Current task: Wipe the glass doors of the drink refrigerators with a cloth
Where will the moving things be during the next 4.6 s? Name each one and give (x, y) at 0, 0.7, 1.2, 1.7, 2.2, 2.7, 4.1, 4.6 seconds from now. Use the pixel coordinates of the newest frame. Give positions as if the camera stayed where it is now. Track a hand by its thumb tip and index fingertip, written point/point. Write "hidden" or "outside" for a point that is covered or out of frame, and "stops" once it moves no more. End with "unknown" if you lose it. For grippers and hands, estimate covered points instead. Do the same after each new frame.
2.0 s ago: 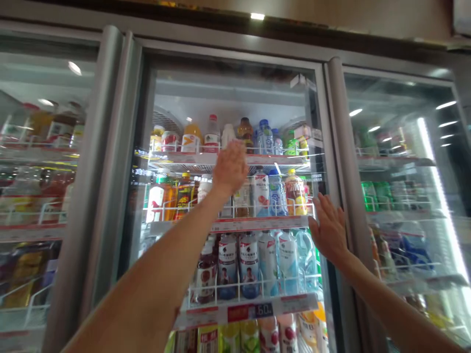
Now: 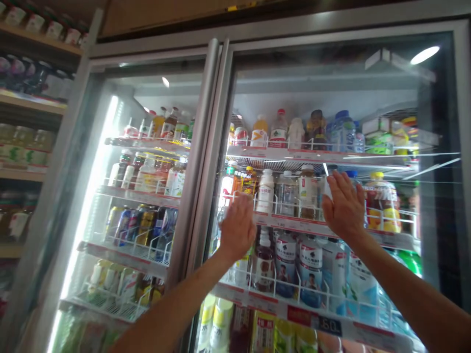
light patterned cleaning cloth: (239, 217) (263, 208) (277, 190) (357, 195) (413, 206) (410, 213) (340, 290) (356, 265)
left hand: (252, 226)/(254, 206) (270, 223)/(251, 195) (231, 219)/(228, 199) (242, 219)/(236, 198) (243, 219)/(236, 198) (247, 225)/(241, 204) unknown
right hand: (323, 197)/(327, 175) (275, 220)/(270, 197) (289, 191)/(283, 176) (343, 199)/(346, 180) (372, 211)/(370, 195) (358, 219)/(375, 199) (349, 302)/(347, 278) (329, 278)/(331, 255)

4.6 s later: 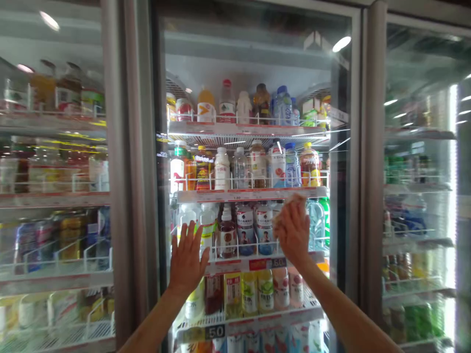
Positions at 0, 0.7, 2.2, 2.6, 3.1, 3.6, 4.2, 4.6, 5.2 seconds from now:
light patterned cleaning cloth: (290, 216) (225, 183) (316, 130) (297, 134) (328, 138) (293, 141) (279, 141) (293, 151) (205, 157)
left hand: (205, 247)/(201, 228) (186, 264)/(185, 242) (203, 148)/(192, 131) stops
right hand: (273, 231)/(274, 213) (217, 201)/(209, 186) (295, 136)/(297, 124) (284, 145)/(284, 131) (303, 143)/(307, 129) (283, 155)/(282, 140) (272, 153)/(268, 138) (277, 162)/(275, 146) (203, 179)/(196, 167)

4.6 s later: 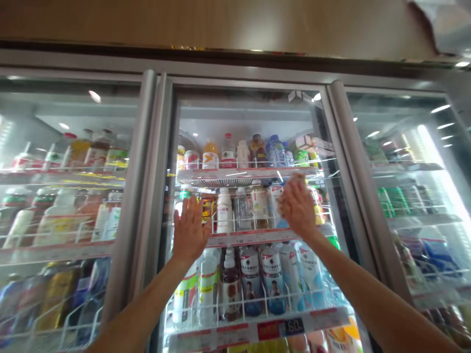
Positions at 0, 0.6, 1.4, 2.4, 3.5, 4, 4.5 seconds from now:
light patterned cleaning cloth: (292, 193) (210, 204) (231, 289) (332, 280) (297, 327) (361, 347) outside
left hand: (209, 218)/(202, 198) (188, 294)/(184, 267) outside/(195, 316) (225, 338)/(225, 311) outside outside outside
right hand: (278, 204)/(275, 188) (208, 226)/(201, 213) (232, 310)/(222, 296) (320, 313)/(317, 293) outside/(281, 338) outside outside

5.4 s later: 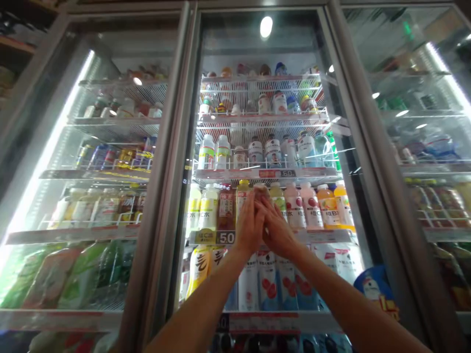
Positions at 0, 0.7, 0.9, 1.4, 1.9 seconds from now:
light patterned cleaning cloth: (261, 201) (291, 213) (251, 198) (254, 195) (206, 194)
left hand: (257, 211)/(251, 191) (314, 225)/(305, 203) (257, 198)/(255, 184) (262, 201)/(262, 183) (230, 200)/(230, 182)
right hand: (263, 222)/(256, 202) (316, 212)/(311, 199) (314, 216)/(313, 199) (311, 217)/(313, 199) (310, 218)/(311, 201)

